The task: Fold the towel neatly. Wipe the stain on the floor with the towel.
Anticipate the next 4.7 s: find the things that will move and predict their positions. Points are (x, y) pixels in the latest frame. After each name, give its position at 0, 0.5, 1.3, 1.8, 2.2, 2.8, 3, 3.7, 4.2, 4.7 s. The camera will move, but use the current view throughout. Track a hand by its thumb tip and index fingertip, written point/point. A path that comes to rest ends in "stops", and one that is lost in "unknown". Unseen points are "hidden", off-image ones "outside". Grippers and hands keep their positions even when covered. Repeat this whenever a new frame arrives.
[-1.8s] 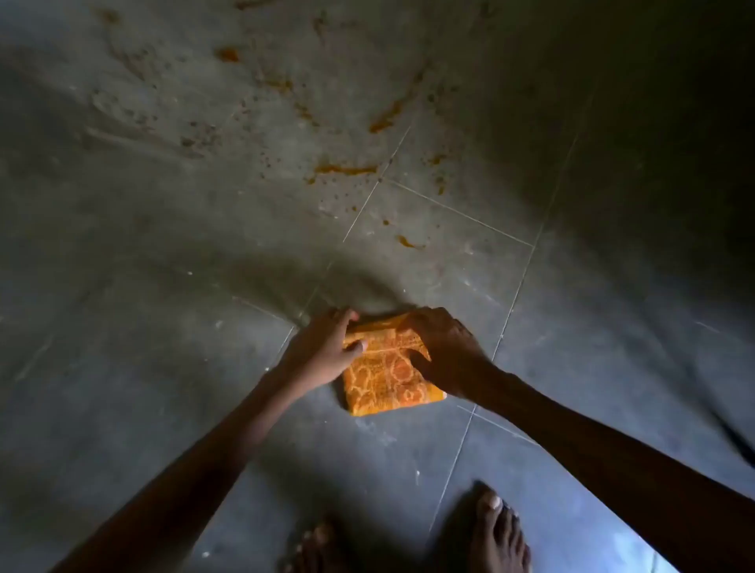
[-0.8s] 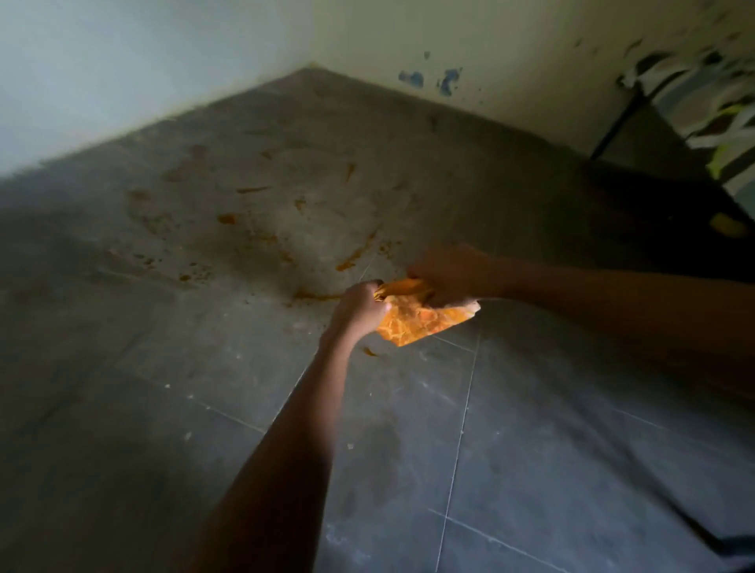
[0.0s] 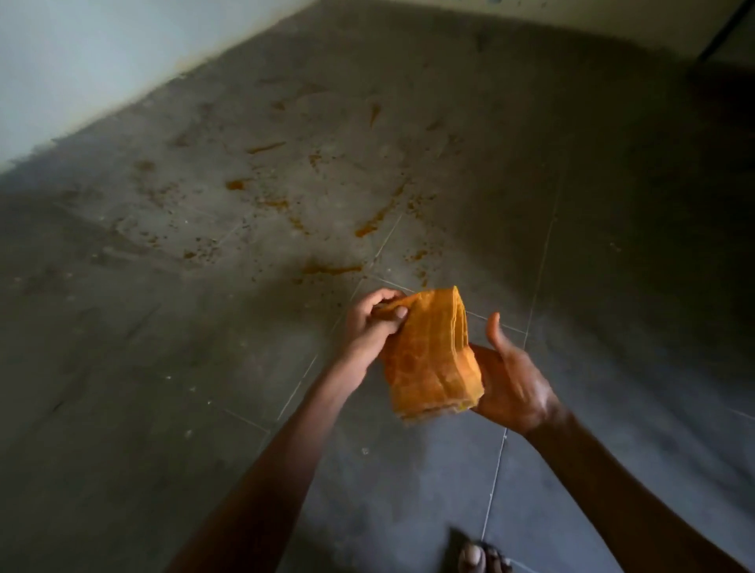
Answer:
orange patterned towel: (431, 352) (432, 356) (424, 342) (459, 354) (457, 342) (461, 351) (459, 366) (401, 344) (364, 295) (357, 299)
left hand: (406, 312)/(403, 301) (400, 299)/(397, 313) (408, 323)/(389, 306) (399, 319)/(400, 310) (438, 324)/(423, 311) (433, 317)/(435, 299) (443, 295)/(436, 295) (352, 358)/(330, 319) (349, 368)/(318, 316) (345, 369)/(317, 325)
right hand: (495, 311)/(430, 334) (443, 341)/(434, 315) (455, 358)/(449, 320) (474, 346)/(482, 331) (475, 300)/(481, 313) (489, 375)/(467, 347) (486, 384)/(456, 350) (397, 375)/(399, 348) (338, 310)/(342, 275) (339, 307)/(335, 279)

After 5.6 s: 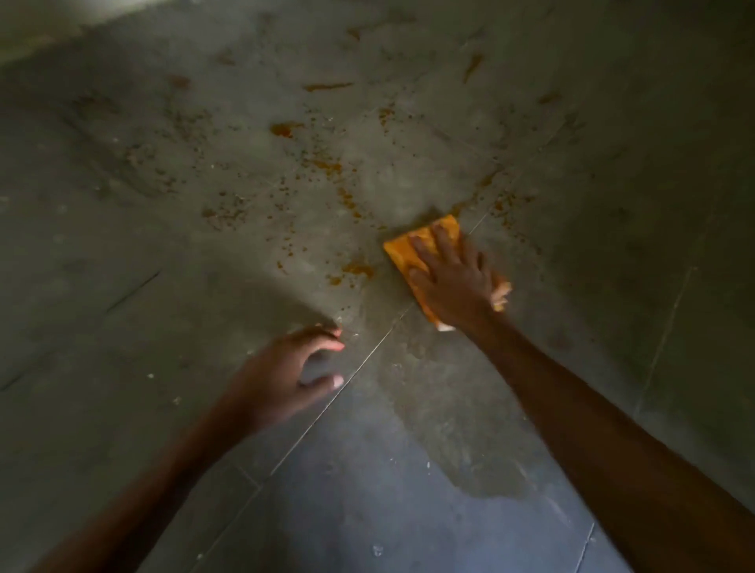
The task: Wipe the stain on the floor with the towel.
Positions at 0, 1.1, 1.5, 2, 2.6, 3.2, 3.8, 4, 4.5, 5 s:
orange patterned towel: (444, 269) (301, 243) (300, 204) (239, 171) (257, 246) (187, 131) (111, 165) (148, 102) (91, 82) (127, 105)
left hand: (343, 378)/(347, 340) (267, 328)/(228, 250) (201, 305)/(140, 237) (203, 304)/(135, 232) (202, 298)/(132, 229) (53, 156)/(37, 141) (29, 156)/(21, 142) (31, 157)/(19, 142) (35, 161)/(21, 142) (31, 149)/(12, 136)
right hand: (408, 269)/(412, 237) (271, 246)/(269, 216) (262, 204)/(274, 174) (210, 176)/(210, 146) (235, 270)/(224, 233) (151, 132)/(167, 114) (89, 192)/(78, 162) (111, 92)/(126, 72) (54, 82)/(64, 63) (94, 109)/(103, 88)

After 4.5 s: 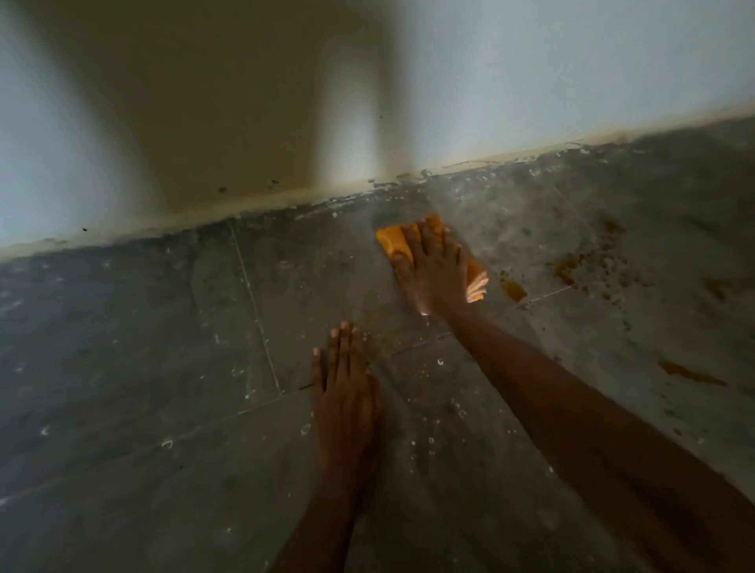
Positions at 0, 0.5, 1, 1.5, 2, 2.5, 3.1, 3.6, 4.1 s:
orange patterned towel: (429, 262) (460, 310) (660, 501) (573, 359) (572, 303) (610, 298) (641, 434) outside outside
left hand: (360, 369)/(351, 331) (367, 362)/(350, 326) (486, 333)/(454, 296) (486, 330)/(456, 294) (483, 329)/(457, 293) (487, 328)/(458, 292) (498, 350)/(464, 327) (636, 532)/(608, 480) (626, 527)/(590, 478)
right hand: (399, 255)/(409, 228) (429, 306)/(440, 276) (624, 486)/(629, 440) (551, 362)/(553, 324) (551, 291)/(558, 263) (581, 283)/(599, 261) (614, 437)/(614, 393) outside (745, 546)/(738, 495)

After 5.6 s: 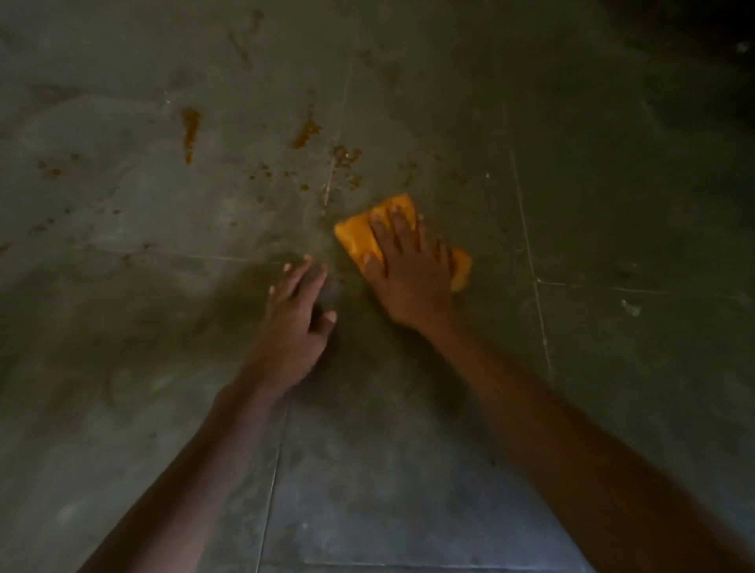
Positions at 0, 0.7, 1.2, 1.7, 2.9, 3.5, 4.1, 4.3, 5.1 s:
orange patterned towel: (399, 249) (504, 412) (515, 368) (438, 243) (362, 229) (340, 167) (257, 157) (180, 244) (90, 225)
left hand: (332, 311)/(324, 265) (345, 306)/(333, 258) (348, 307)/(328, 253) (343, 312)/(333, 266) (254, 304)/(217, 251) (211, 307)/(135, 239) (214, 306)/(138, 239) (122, 311)/(60, 271) outside
right hand: (376, 254)/(387, 216) (465, 433)/(474, 374) (486, 382)/(484, 337) (411, 260)/(411, 217) (338, 248)/(333, 205) (304, 166)/(314, 139) (208, 151)/(219, 127) (154, 277)/(135, 243) (44, 244)/(47, 209)

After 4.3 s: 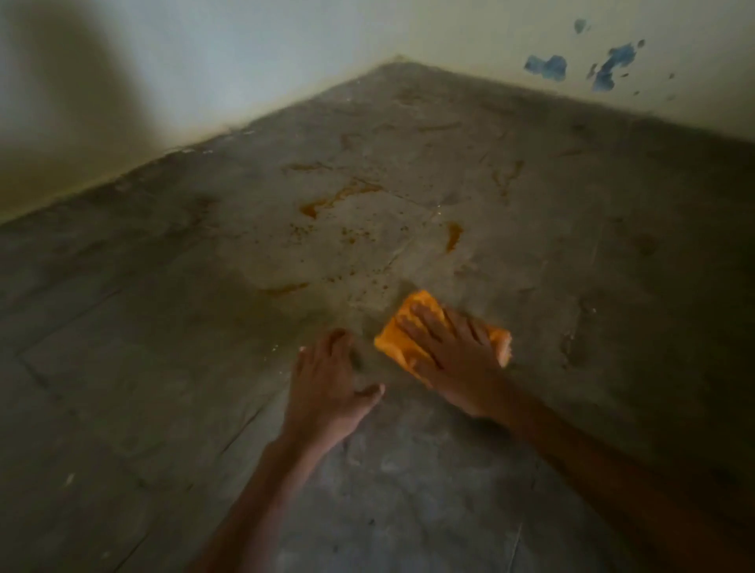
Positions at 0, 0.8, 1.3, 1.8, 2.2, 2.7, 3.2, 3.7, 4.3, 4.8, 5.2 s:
orange patterned towel: (439, 339) (370, 292) (340, 289) (309, 294) (291, 235) (317, 222) (275, 242) (228, 209) (222, 202) (272, 229) (349, 229)
left hand: (389, 384)/(352, 326) (275, 411)/(232, 313) (280, 409)/(232, 314) (280, 404)/(232, 313) (279, 409)/(238, 324) (284, 399)/(249, 330) (149, 298)/(135, 256) (151, 309)/(129, 254) (162, 316)/(129, 251) (166, 315)/(130, 257) (277, 277)/(258, 213)
right hand: (410, 360)/(401, 322) (339, 296)/(345, 268) (312, 300)/(315, 271) (285, 313)/(283, 281) (265, 245)/(271, 220) (287, 222)/(300, 210) (244, 241)/(254, 226) (198, 209)/(211, 194) (187, 196)/(204, 180) (246, 234)/(256, 215) (328, 233)/(337, 213)

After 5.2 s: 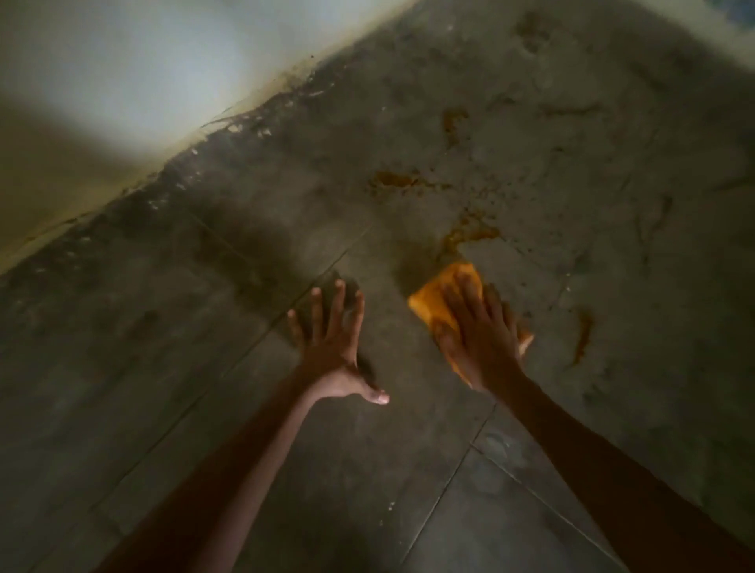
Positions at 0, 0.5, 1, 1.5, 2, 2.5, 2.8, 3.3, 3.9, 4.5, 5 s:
orange patterned towel: (466, 320) (521, 298) (595, 323) (649, 372) (611, 295) (690, 372) outside outside outside (713, 395) (581, 309)
left hand: (385, 399)/(354, 286) (389, 391)/(384, 292) (524, 425)/(501, 318) (520, 425)/(501, 318) (514, 424)/(499, 315) (581, 442)/(587, 358) (664, 469)/(679, 362) (658, 475)/(680, 366) (667, 478)/(677, 367) (661, 395)/(647, 338) (473, 325)/(435, 269)
right hand: (440, 323)/(449, 284) (490, 296)/(506, 259) (565, 314)/(589, 287) (611, 367)/(645, 337) (582, 290)/(605, 266) (656, 371)/(677, 343) (746, 393)/outside outside (745, 394)/outside (691, 396)/(691, 359) (557, 307)/(562, 281)

